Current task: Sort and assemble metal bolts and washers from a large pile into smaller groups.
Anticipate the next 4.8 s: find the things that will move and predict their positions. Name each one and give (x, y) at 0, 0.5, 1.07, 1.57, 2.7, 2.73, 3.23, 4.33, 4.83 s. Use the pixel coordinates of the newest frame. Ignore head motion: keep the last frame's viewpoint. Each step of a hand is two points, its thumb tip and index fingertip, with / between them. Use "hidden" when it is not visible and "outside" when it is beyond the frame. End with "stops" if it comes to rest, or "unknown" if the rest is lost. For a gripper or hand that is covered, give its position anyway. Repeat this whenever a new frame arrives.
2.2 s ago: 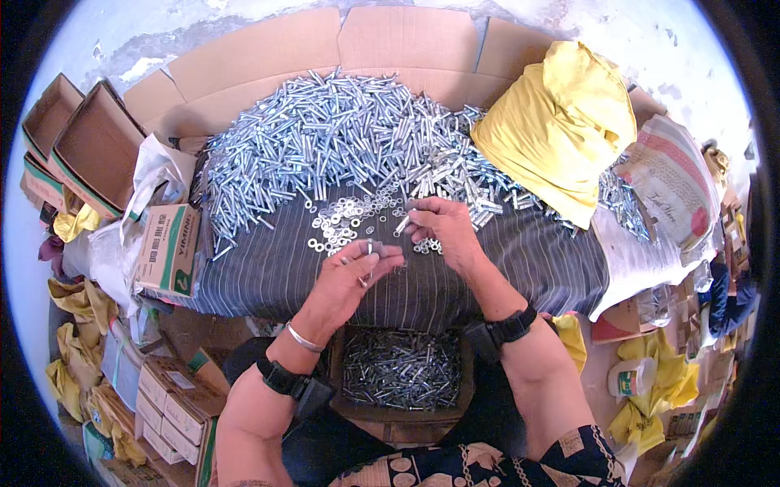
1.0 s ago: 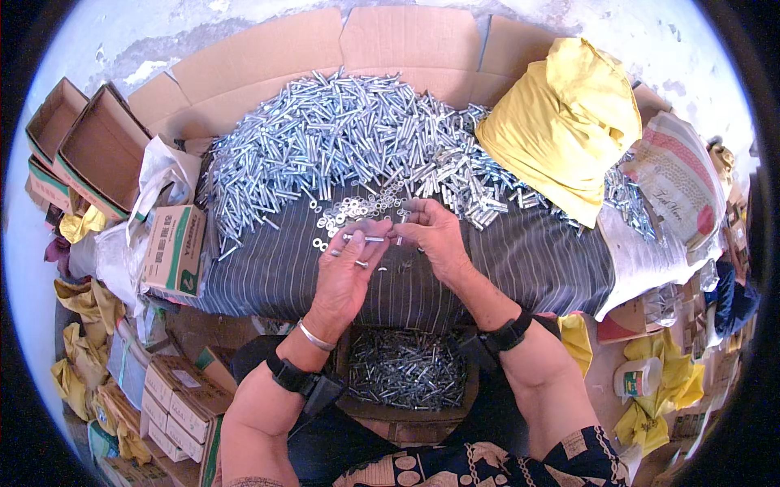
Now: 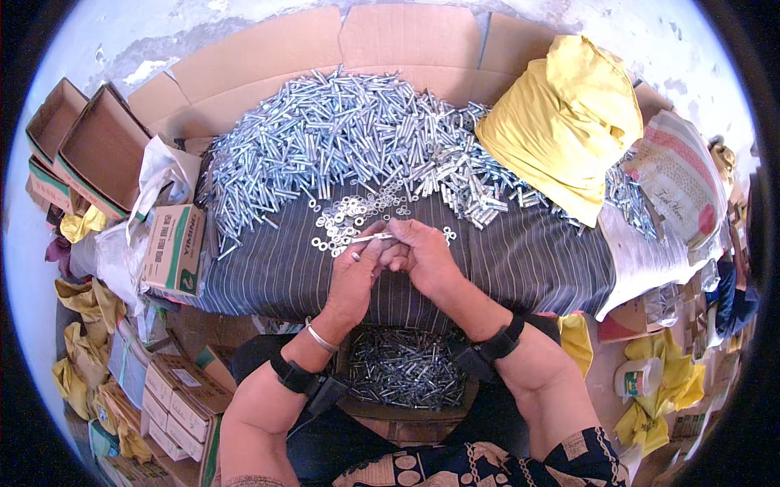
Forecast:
silver bolt: (369, 237) (349, 229) (324, 219) (324, 225) (372, 250) (372, 250) (382, 249) stops
left hand: (374, 240)/(383, 229) (381, 253)/(388, 252) (323, 225)/(339, 229) (322, 230)/(335, 228) (368, 250)/(376, 258) stops
right hand: (399, 221)/(390, 230) (382, 236)/(385, 248) (374, 249)/(353, 226) (392, 254)/(375, 246) (392, 252)/(396, 247) (392, 254)/(396, 248) (393, 230)/(392, 238) (435, 216)/(430, 210) (425, 232)/(434, 228)

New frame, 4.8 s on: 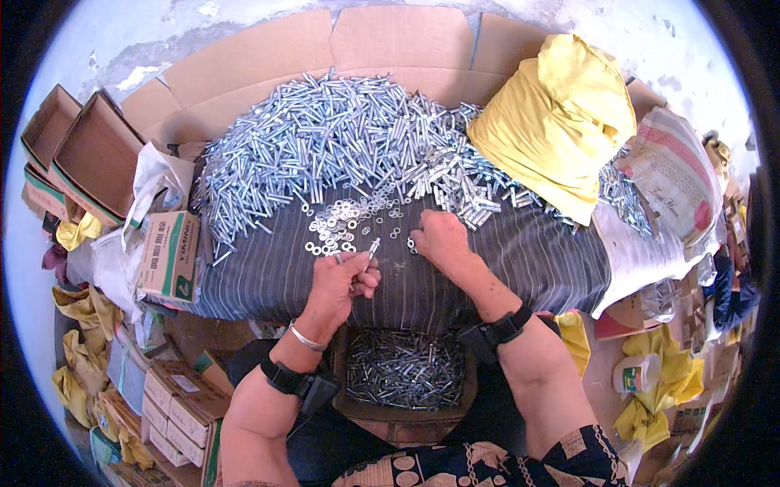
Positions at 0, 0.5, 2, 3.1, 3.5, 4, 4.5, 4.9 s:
silver bolt: (372, 251) (378, 252) (375, 255) (379, 250) (409, 317) hidden hidden hidden
left hand: (366, 253)/(374, 264) (371, 256)/(377, 267) (376, 258)/(375, 261) (375, 254)/(382, 263) (402, 300)/(401, 314) (329, 221)/(357, 235) (345, 236)/(367, 246) (360, 243)/(378, 252)
right hand: (417, 235)/(427, 231) (394, 235)/(398, 240) (386, 242)/(389, 245) (402, 220)/(376, 225) (427, 212)/(419, 208) (423, 218)/(416, 215) (393, 175)/(393, 178) (394, 178)/(407, 177)

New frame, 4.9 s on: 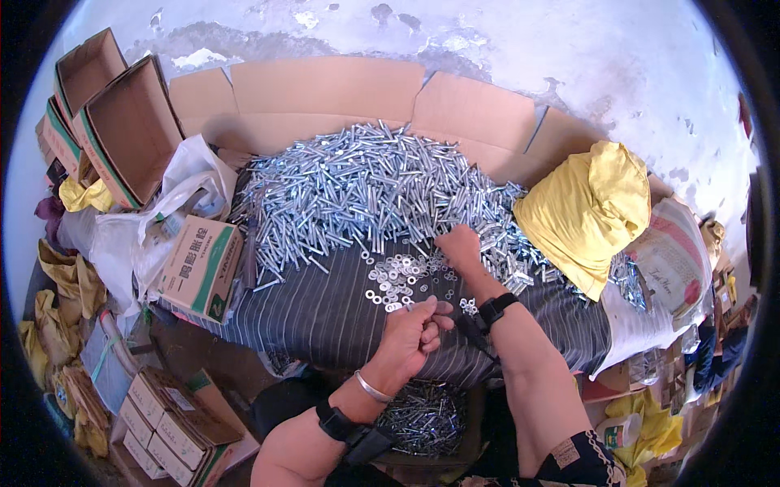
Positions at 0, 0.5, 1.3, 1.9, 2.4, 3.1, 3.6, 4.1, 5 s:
bunch of silver bolts: hidden hidden hidden (428, 301) (422, 299) (411, 302) (433, 311) (438, 306) (416, 302)
left hand: (433, 299)/(446, 310) (432, 300)/(446, 310) (415, 293)/(429, 299) (408, 282)/(425, 282) (408, 281)/(430, 287) (440, 297)/(429, 310) (423, 290)/(444, 295) (453, 310)/(453, 308) (435, 297)/(435, 300)
right hand: (443, 240)/(452, 241) (415, 237)/(420, 247) (380, 247)/(396, 246) (426, 285)/(435, 293) (445, 281)/(447, 274) (391, 270)/(390, 264) (452, 284)/(449, 268) (441, 249)/(441, 250) (419, 253)/(429, 248)

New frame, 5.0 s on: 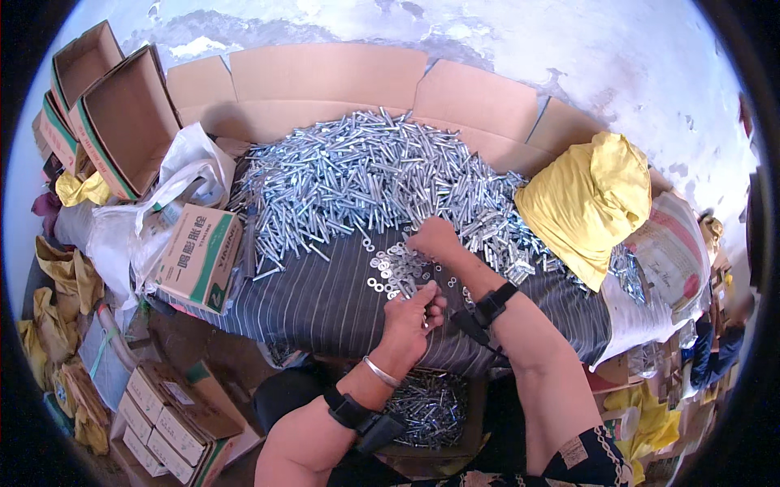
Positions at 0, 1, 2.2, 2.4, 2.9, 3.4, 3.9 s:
bunch of silver bolts: (414, 291) (431, 299) (421, 301) (424, 296) (441, 287) (458, 302) (467, 304)
left hand: (434, 285)/(433, 289) (450, 301)/(446, 303) (429, 282)/(439, 286) (423, 276)/(434, 277) (457, 290)/(457, 294) (471, 308)/(468, 316) (481, 311)/(481, 313)
right hand: (416, 242)/(426, 237) (452, 242)/(464, 242) (444, 243)/(446, 241) (447, 263)/(438, 251) (369, 258)/(367, 242) (384, 289)/(383, 275) (401, 248)/(394, 237)

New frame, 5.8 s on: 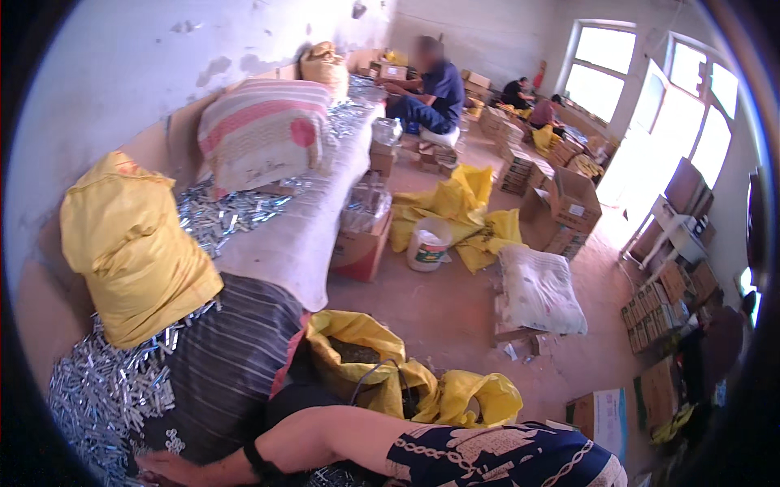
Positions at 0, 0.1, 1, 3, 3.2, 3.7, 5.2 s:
left hand: outside/(155, 479) (161, 453)/(168, 445) (202, 380)/(207, 372) outside/(172, 484) (173, 485)/(175, 479) stops
right hand: outside (247, 418)/(244, 420) (202, 396)/(202, 399) (165, 418)/(160, 419) (162, 411)/(157, 410) (164, 401)/(163, 400) (173, 431)/(170, 430)

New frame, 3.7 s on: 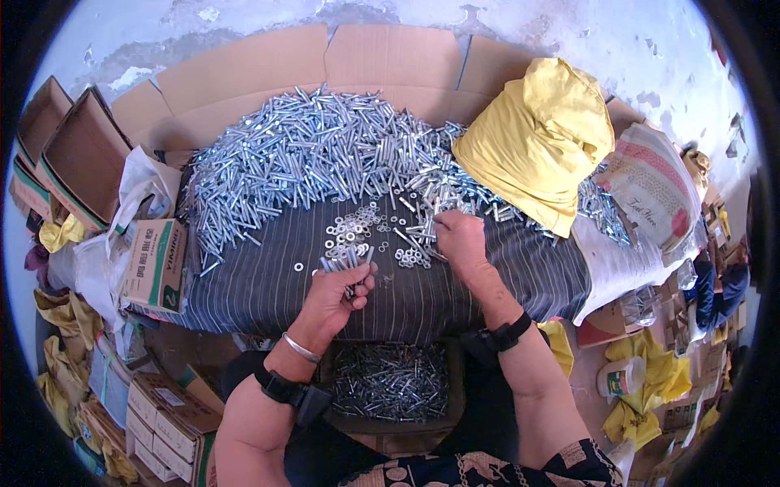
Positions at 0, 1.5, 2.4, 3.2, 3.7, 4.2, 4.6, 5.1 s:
short metal sleeve: hidden hidden hidden hidden hidden (384, 242) (380, 244) (377, 259)
left hand: (366, 267)/(371, 268) (361, 266)/(366, 268) (369, 263)/(377, 266) (365, 257)/(370, 256) (371, 269)/(375, 264) (366, 266)/(369, 266) (367, 271)/(367, 271) (375, 280)/(373, 281)
right hand: (438, 227)/(437, 225) (406, 244)/(405, 240) (423, 247)/(422, 243) (423, 216)/(416, 199) (414, 230)/(414, 225) (396, 241)/(389, 236) (392, 246)/(382, 235) (384, 245)/(379, 242)

